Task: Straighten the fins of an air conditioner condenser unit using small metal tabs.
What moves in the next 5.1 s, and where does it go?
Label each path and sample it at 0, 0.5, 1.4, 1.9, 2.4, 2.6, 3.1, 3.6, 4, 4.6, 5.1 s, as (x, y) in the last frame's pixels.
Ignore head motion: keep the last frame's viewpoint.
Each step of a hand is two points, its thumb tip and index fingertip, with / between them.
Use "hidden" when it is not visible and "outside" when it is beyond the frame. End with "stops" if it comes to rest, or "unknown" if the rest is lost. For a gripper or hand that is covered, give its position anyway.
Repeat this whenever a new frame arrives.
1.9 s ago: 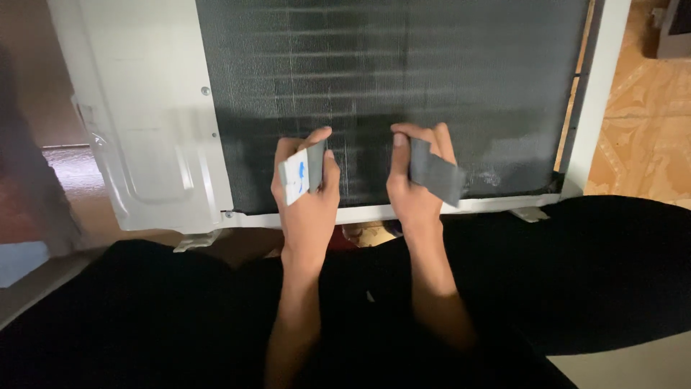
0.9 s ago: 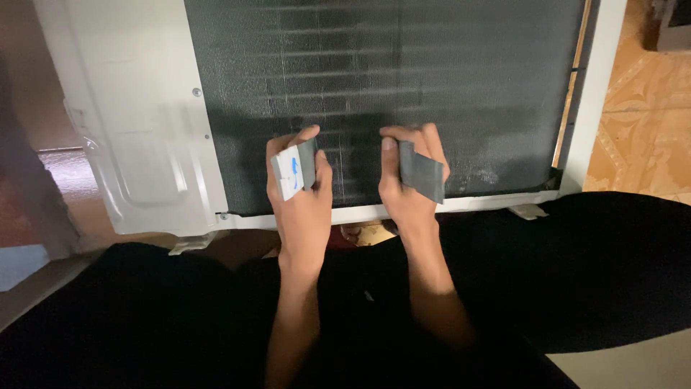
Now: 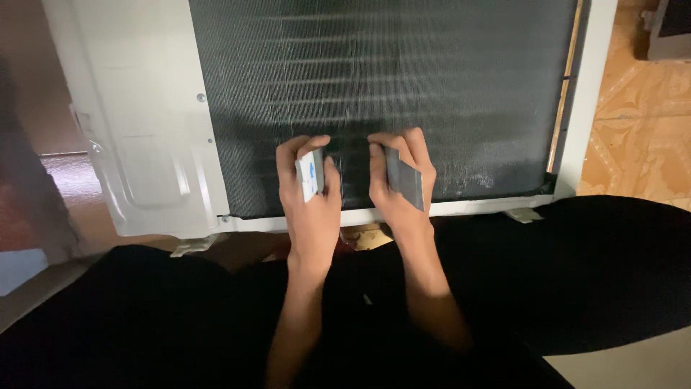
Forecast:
metal tab with white end and blue mark: (312, 174) (309, 184) (304, 189) (304, 193) (304, 172) (312, 174) (336, 184) (323, 188) (319, 192) (332, 183) (349, 181)
dark gray metal tab: (404, 178) (408, 189) (414, 180) (411, 175) (432, 170) (400, 174) (392, 189) (408, 186) (406, 193) (398, 195) (403, 188)
left hand: (324, 157)/(326, 138) (327, 155)/(331, 140) (341, 156)/(334, 146) (347, 163)/(339, 156) (339, 159)/(324, 150) (347, 164)/(323, 145) (337, 196)/(342, 157) (338, 195)/(335, 159) (345, 197)/(334, 160) (340, 195)/(341, 152) (357, 189)/(358, 149)
right hand: (381, 143)/(370, 144) (377, 143)/(365, 146) (370, 143)/(376, 133) (371, 144)/(376, 136) (385, 141)/(383, 140) (364, 150)/(369, 146) (378, 152)/(362, 161) (382, 162)/(369, 161) (378, 160)/(370, 165) (367, 164)/(363, 170) (374, 159)/(367, 167)

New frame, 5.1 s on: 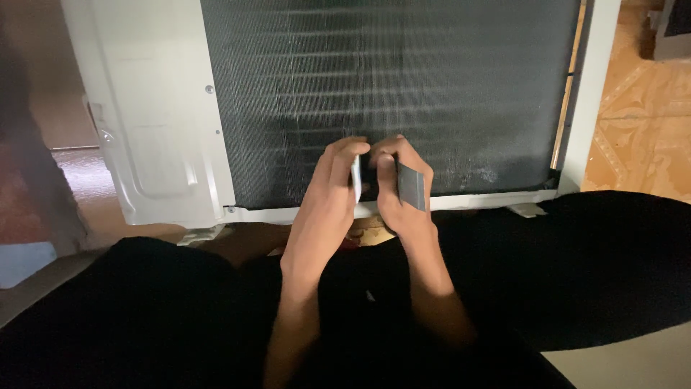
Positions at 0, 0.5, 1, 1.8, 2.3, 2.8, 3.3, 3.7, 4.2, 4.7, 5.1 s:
metal tab with white end and blue mark: (356, 177) (358, 173) (364, 174) (359, 180) (368, 173) (362, 179) (378, 174) (362, 177) (384, 175) (383, 177) (386, 180)
dark gray metal tab: (410, 185) (431, 179) (411, 188) (439, 189) (417, 183) (434, 192) (420, 184) (436, 191) (417, 180) (441, 181) (434, 186)
left hand: (363, 185)/(366, 145) (368, 187)/(368, 140) (365, 184)/(375, 140) (375, 181)/(375, 136) (365, 186)/(380, 134) (380, 183)/(380, 135) (378, 186)/(385, 138) (385, 186)/(380, 137) (375, 188)/(393, 138) (392, 188)/(395, 141) (381, 179)/(398, 140)
right hand: (382, 155)/(374, 163) (401, 146)/(391, 157) (392, 149)/(378, 166) (420, 153)/(395, 164) (399, 148)/(382, 166) (410, 156)/(391, 169) (405, 147)/(386, 167) (415, 159)/(391, 167) (399, 146)/(383, 156) (427, 147)/(403, 161) (417, 150)/(397, 163)

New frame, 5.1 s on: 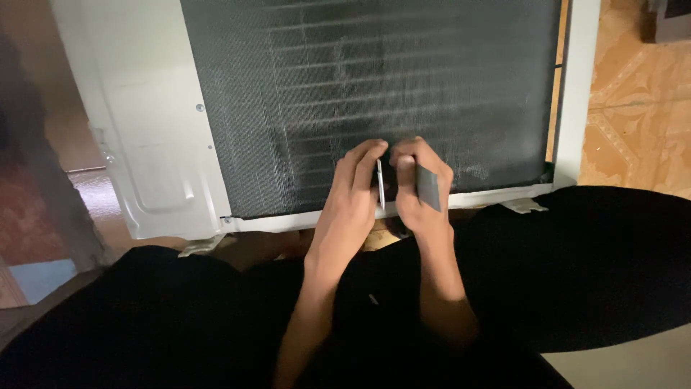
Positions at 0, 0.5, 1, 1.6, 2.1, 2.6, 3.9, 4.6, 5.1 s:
metal tab with white end and blue mark: (380, 183) (385, 184) (373, 184) (382, 178) (378, 178) (391, 182) (391, 181) (398, 184) (394, 189)
dark gray metal tab: (428, 186) (432, 184) (455, 187) (426, 190) (422, 183) (431, 184) (437, 188) (447, 184) (456, 186)
left hand: (376, 181)/(389, 143) (381, 190)/(392, 149) (395, 188)/(386, 147) (384, 186)/(390, 138) (378, 186)/(390, 144) (391, 189)/(399, 147) (388, 190)/(401, 147) (403, 193)/(406, 148) (411, 191)/(407, 148)
right hand: (407, 151)/(390, 165) (413, 148)/(396, 163) (434, 154)/(409, 166) (405, 151)/(395, 167) (405, 150)/(394, 164) (414, 150)/(398, 161) (420, 153)/(403, 163) (426, 148)/(410, 160) (439, 148)/(417, 160)

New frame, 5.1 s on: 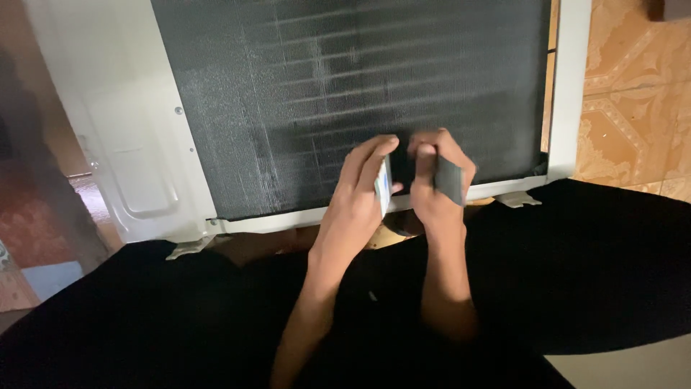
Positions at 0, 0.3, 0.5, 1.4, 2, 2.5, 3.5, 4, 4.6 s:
metal tab with white end and blue mark: (384, 184) (398, 178) (396, 178) (356, 168) (353, 173) (346, 179) (334, 183) stops
dark gray metal tab: (447, 179) (437, 179) (435, 179) (435, 184) (385, 192) (398, 207) (386, 200) (390, 192) (403, 192)
left hand: (403, 185)/(396, 142) (391, 195)/(398, 141) (392, 194)/(398, 139) (384, 178)/(354, 131) (368, 183)/(356, 151) (357, 210)/(366, 173) (343, 193)/(344, 165) (345, 200)/(344, 172) (346, 200)/(341, 167)
right hand: (428, 140)/(408, 154) (416, 138)/(400, 145) (415, 140)/(400, 144) (398, 146)/(391, 154) (339, 189)/(361, 151) (377, 221)/(383, 192) (369, 205)/(363, 176) (364, 189)/(367, 157) (380, 179)/(372, 163)

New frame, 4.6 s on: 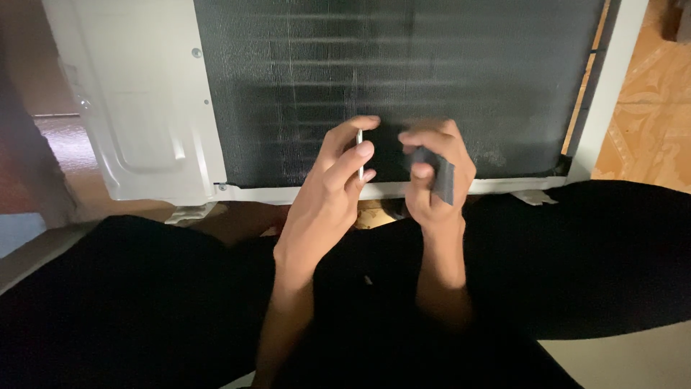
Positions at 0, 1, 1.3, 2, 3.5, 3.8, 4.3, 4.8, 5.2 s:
metal tab with white end and blue mark: (361, 152) (340, 156) (325, 155) (206, 170) (247, 183) (245, 171) (229, 171) (227, 167) (227, 162)
dark gray metal tab: (436, 174) (428, 177) (419, 172) (413, 160) (369, 182) (359, 187) (370, 191) (347, 188) (325, 191)
left hand: (365, 177)/(373, 141) (355, 180)/(347, 133) (348, 166)/(332, 141) (227, 167)/(121, 198) (277, 182)/(266, 146) (270, 179)/(260, 138) (259, 171)/(244, 136) (260, 168)/(243, 130) (255, 170)/(245, 130)
right hand: (417, 157)/(402, 140) (395, 154)/(391, 148) (384, 152)/(385, 143) (399, 149)/(397, 134) (332, 175)/(339, 129) (327, 174)/(332, 124) (327, 173)/(333, 132) (310, 183)/(318, 126) (308, 181)/(317, 122)

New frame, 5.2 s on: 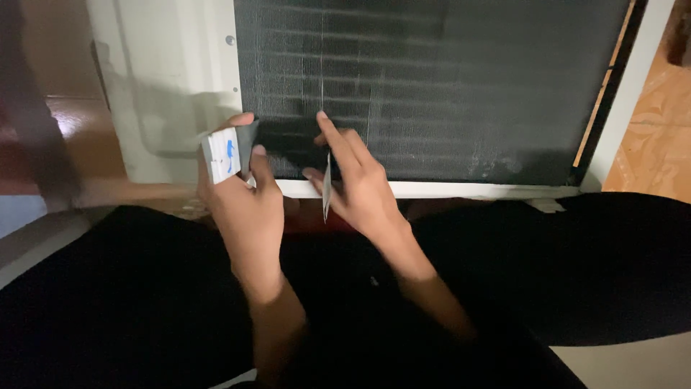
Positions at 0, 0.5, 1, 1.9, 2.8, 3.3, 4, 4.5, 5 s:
metal tab with white end and blue mark: (232, 150) (229, 152) (231, 156) (242, 154) (232, 157) (247, 151) (264, 154) (278, 154) (304, 146)
dark gray metal tab: (327, 186) (343, 184) (357, 181) (368, 165) (374, 168) (354, 172) (367, 168) (374, 167) (374, 157)
left hand: (259, 160)/(251, 120) (255, 164)/(246, 118) (256, 165)/(245, 125) (272, 165)/(258, 123) (267, 164)/(252, 120) (274, 162)/(262, 121) (295, 159)/(281, 123) (306, 154)/(295, 116) (320, 143)/(320, 107)
right hand: (311, 175)/(322, 117) (313, 174)/(325, 129) (314, 175)/(327, 131) (328, 151)/(338, 124) (333, 150)/(338, 127) (325, 154)/(332, 123) (324, 159)/(337, 124) (322, 154)/(338, 125) (331, 138)/(338, 121)

